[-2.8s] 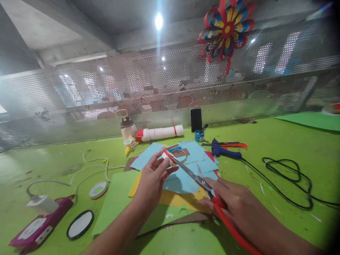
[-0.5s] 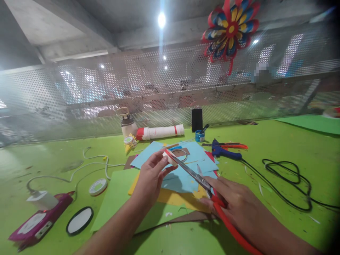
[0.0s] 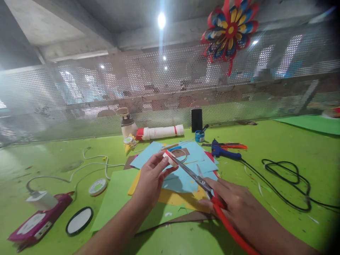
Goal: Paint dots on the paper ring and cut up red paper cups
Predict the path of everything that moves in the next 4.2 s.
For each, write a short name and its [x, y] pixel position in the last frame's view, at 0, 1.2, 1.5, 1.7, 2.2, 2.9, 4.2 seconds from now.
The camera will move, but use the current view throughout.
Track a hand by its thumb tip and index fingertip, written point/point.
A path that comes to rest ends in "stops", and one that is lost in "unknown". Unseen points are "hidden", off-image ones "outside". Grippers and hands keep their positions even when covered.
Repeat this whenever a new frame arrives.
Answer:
red-handled scissors: [209, 191] [208, 191] [208, 191] [208, 191] [211, 189] [212, 182] hidden
red and white paper cup ring: [169, 158] [170, 159] [171, 159] [171, 159] [171, 155] [176, 148] hidden
short stack of paper cups: hidden [128, 159] [128, 159] [128, 159] [132, 160] [131, 154] [157, 126]
left hand: [170, 156]/[170, 153] [170, 156]/[171, 153] [171, 157]/[169, 153] [171, 157]/[168, 150] [136, 142]/[126, 134] [132, 152]/[128, 149] [151, 118]/[150, 112]
right hand: [203, 198]/[200, 184] [202, 197]/[199, 188] [200, 199]/[197, 190] [199, 198]/[197, 189] [203, 194]/[200, 186] [206, 187]/[205, 183] unknown

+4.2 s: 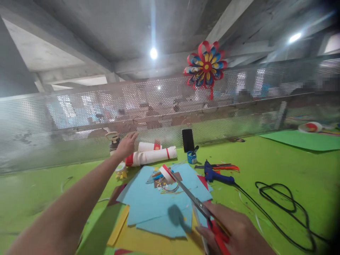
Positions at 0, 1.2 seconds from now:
left hand: [141, 141]/[140, 135] [148, 196]/[151, 182]

